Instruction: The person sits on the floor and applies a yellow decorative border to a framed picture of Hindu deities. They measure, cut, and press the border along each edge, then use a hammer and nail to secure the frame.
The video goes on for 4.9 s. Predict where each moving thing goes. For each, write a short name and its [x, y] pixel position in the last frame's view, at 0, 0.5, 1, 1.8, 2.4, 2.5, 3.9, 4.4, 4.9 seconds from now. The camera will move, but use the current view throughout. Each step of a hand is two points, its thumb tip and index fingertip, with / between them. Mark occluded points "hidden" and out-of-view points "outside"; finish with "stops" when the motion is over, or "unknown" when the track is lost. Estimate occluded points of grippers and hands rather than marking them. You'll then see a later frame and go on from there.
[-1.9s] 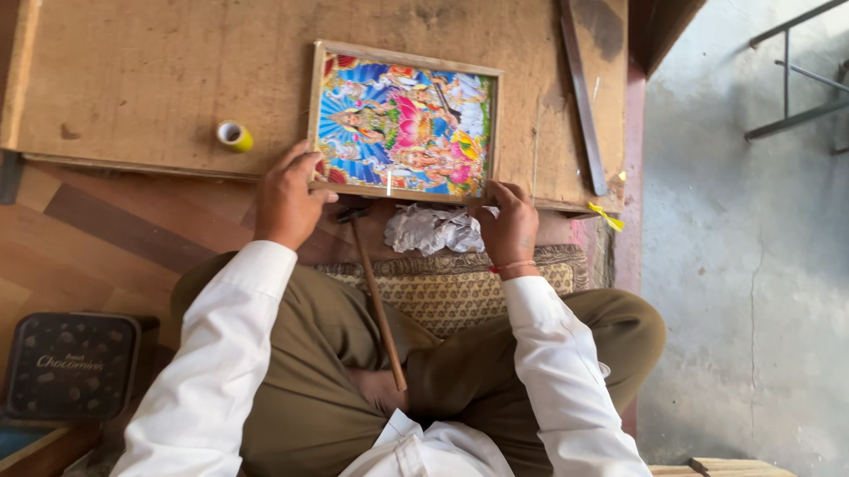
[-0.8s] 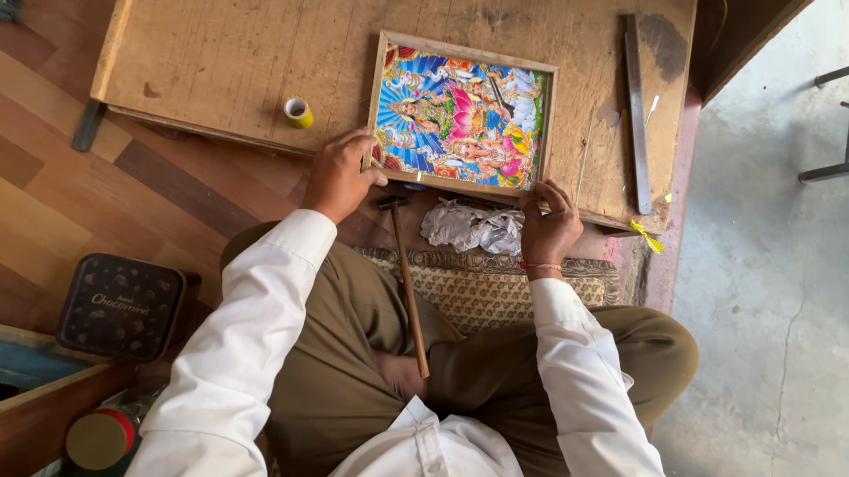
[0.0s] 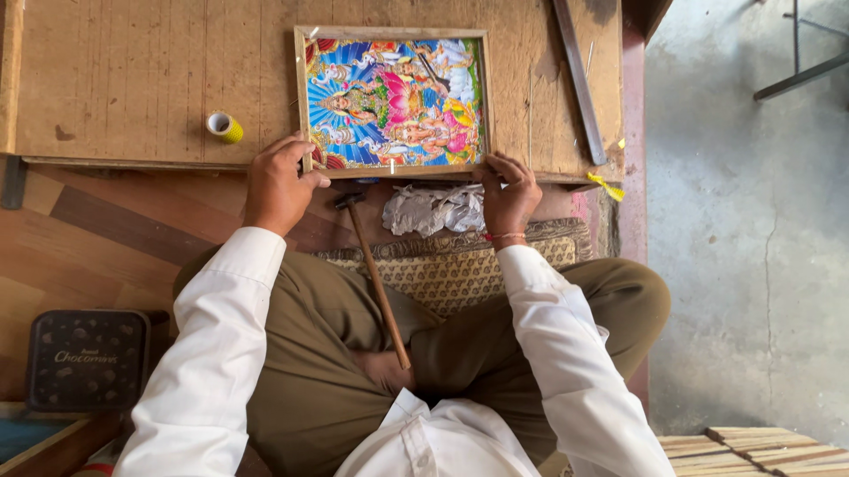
roll of yellow dotted tape: [224, 127] [224, 127] [224, 127] [224, 127] [235, 133] [263, 132] [366, 237] [289, 213] [295, 211]
left hand: [324, 179]/[311, 144] [332, 194]/[318, 164] [333, 180]/[317, 153] [311, 165]/[303, 146] [247, 137]/[237, 124] [272, 144]/[263, 133] [387, 243]/[367, 235] [319, 207]/[284, 216] [318, 198]/[307, 195]
right hand: [479, 171]/[490, 156] [486, 169]/[495, 152] [487, 168]/[496, 153] [489, 169]/[498, 153] [464, 218]/[471, 200] [452, 230]/[456, 209] [467, 194]/[470, 197] [504, 168]/[505, 178] [508, 162]/[509, 176]

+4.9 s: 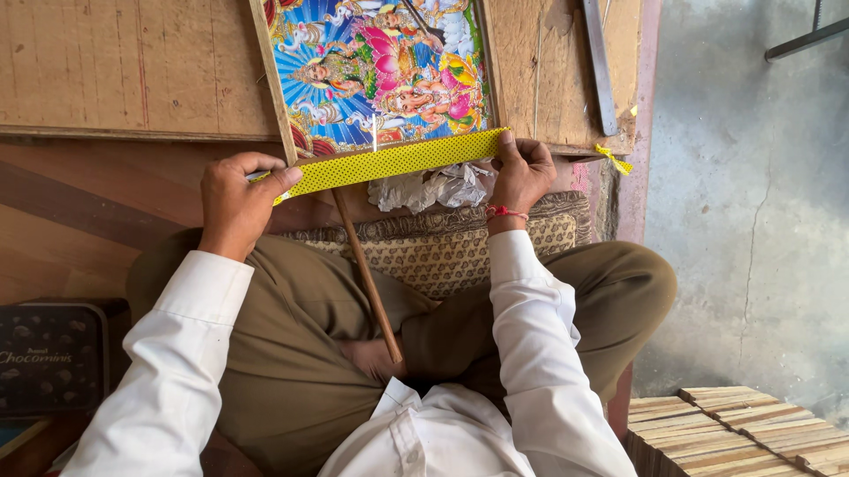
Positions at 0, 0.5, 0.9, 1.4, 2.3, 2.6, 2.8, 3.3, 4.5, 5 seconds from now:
roll of yellow dotted tape: [269, 187] [276, 186] [279, 172] [276, 174] [287, 183] [282, 184] [283, 185] [309, 169] hidden hidden
left hand: [295, 172]/[282, 167] [301, 175]/[288, 168] [299, 163]/[289, 164] [298, 163]/[290, 164] [299, 162]/[294, 165] [298, 164]/[291, 168] [297, 164]/[290, 166] [319, 165]/[308, 138] [347, 165]/[321, 139] [352, 165]/[328, 121]
right hand: [510, 129]/[510, 145] [512, 127]/[514, 141] [511, 124]/[517, 141] [511, 126]/[518, 142] [337, 202]/[328, 165] [352, 198]/[360, 148] [428, 184]/[460, 130] [470, 138]/[486, 126] [473, 141]/[488, 102] [484, 144]/[490, 102]

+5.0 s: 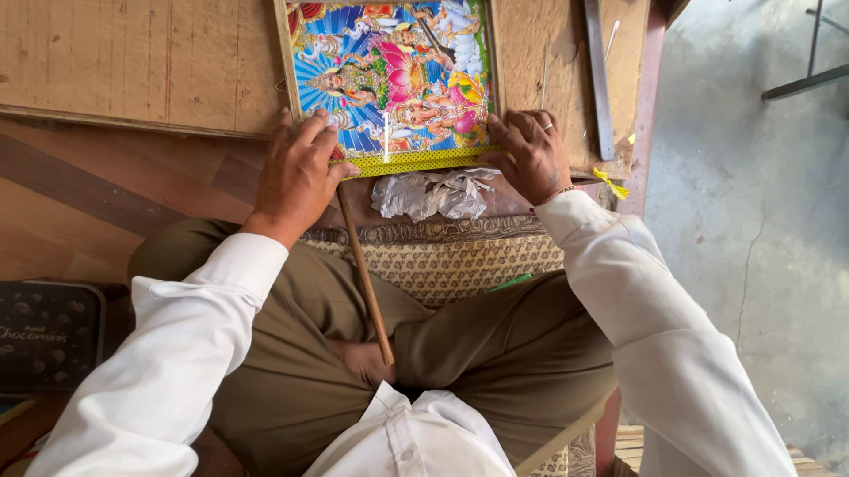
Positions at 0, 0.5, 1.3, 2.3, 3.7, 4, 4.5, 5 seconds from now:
wood-framed picture of Hindu deities: [391, 77] [393, 81] [392, 94] [428, 120] [365, 107] [400, 113] stops
left hand: [354, 170]/[334, 127] [395, 171]/[340, 127] [320, 98]/[297, 91] [325, 114]/[207, 13] [224, 19]/[239, 27] [354, 72]/[372, 46] [566, 112]/[577, 81] [586, 95]/[578, 95]
right hand: [484, 159]/[492, 120] [441, 171]/[486, 122] [468, 165]/[509, 106] [502, 150]/[494, 116] [393, 93]/[397, 62] [399, 107]/[403, 57] [611, 81]/[594, 66] [608, 77]/[594, 68]

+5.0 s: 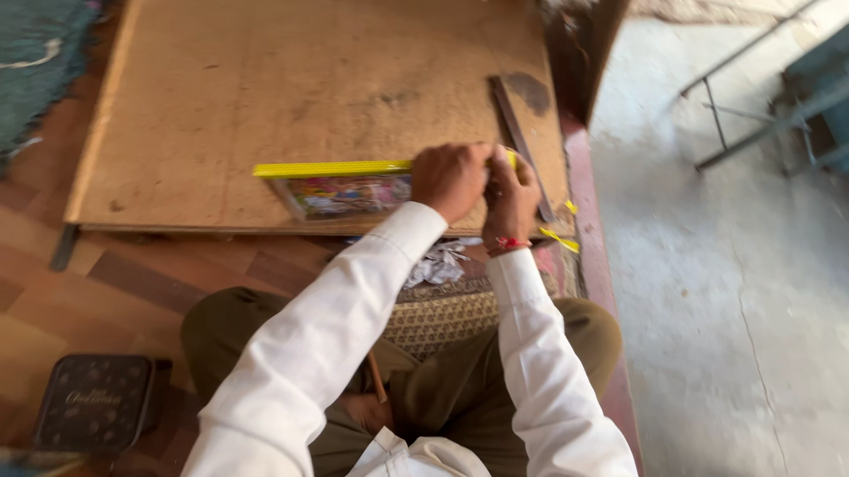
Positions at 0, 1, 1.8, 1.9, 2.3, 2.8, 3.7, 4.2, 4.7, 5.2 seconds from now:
roll of yellow dotted tape: [512, 162] hidden [430, 263] [430, 263] [429, 270] [394, 293] [305, 269] [305, 265] stops
left hand: [490, 162]/[486, 163] [284, 182]/[261, 179] [324, 195]/[314, 178] [324, 192]/[311, 174] [421, 302]/[424, 284] [391, 300]/[390, 295] [318, 265]/[311, 257] [317, 258]/[311, 258] stops
right hand: [506, 152]/[501, 149] [444, 161]/[452, 152] [432, 225]/[428, 230] [434, 230]/[430, 235] [435, 240]/[430, 240] [434, 237]/[432, 236] [449, 248]/[447, 240] [440, 257]/[443, 250] stops

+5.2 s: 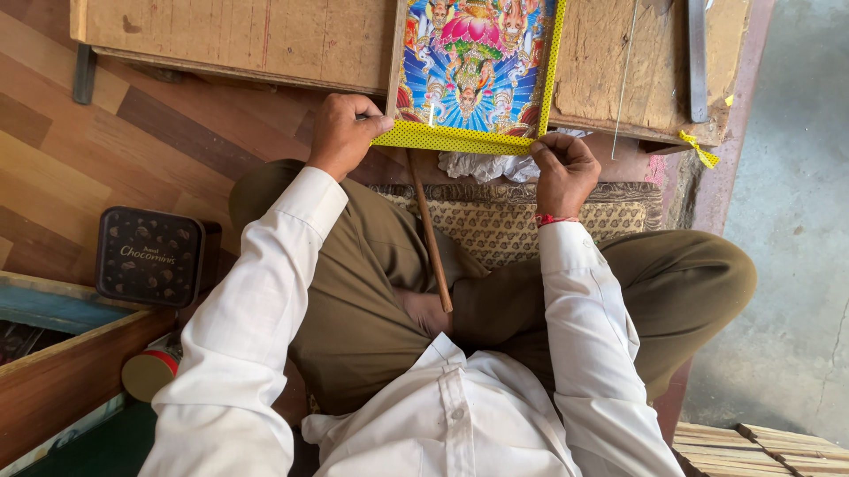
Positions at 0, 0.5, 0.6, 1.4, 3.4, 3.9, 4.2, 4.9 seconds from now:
wood-framed picture of Hindu deities: [475, 48] [472, 44] [473, 44] [475, 35] [526, 46] [530, 37] [532, 27] outside
roll of yellow dotted tape: [371, 129] [371, 135] [370, 136] [389, 154] hidden hidden hidden outside
left hand: [389, 121]/[381, 125] [390, 125]/[382, 130] [391, 126]/[382, 132] [406, 135]/[404, 140] unknown
right hand: [537, 145]/[542, 140] [543, 128]/[553, 121] [541, 124]/[552, 120] [424, 112]/[425, 98] [539, 14]/outside outside outside outside

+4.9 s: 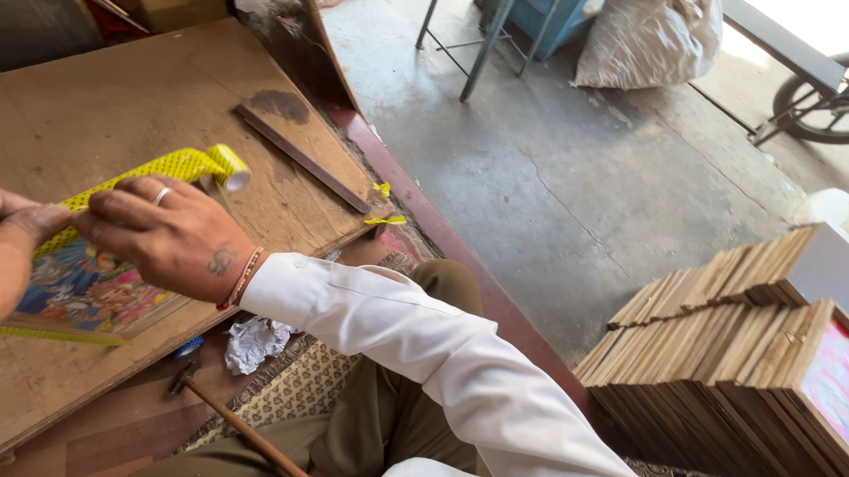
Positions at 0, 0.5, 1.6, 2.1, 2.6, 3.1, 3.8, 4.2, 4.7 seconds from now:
wood-framed picture of Hindu deities: [100, 272] [103, 245] [90, 277] [128, 253] [126, 247] [155, 266] [158, 277] [154, 284] [153, 301]
clear glass strip: hidden hidden hidden hidden [319, 220] [131, 188] [144, 187] [104, 211] [100, 216]
left hand: [62, 204]/[75, 219] outside outside outside outside [12, 306]/[29, 309] [28, 327]/[49, 331] [37, 333]/[55, 334] [41, 349]/[63, 348]
right hand: [110, 243]/[64, 217] [105, 198]/[88, 186] [105, 226]/[69, 228] [299, 173]/[302, 170] [314, 214]/[314, 215] [249, 241]/[224, 194] [205, 238]/[178, 193] [190, 284]/[171, 271] [164, 265]/[137, 247]

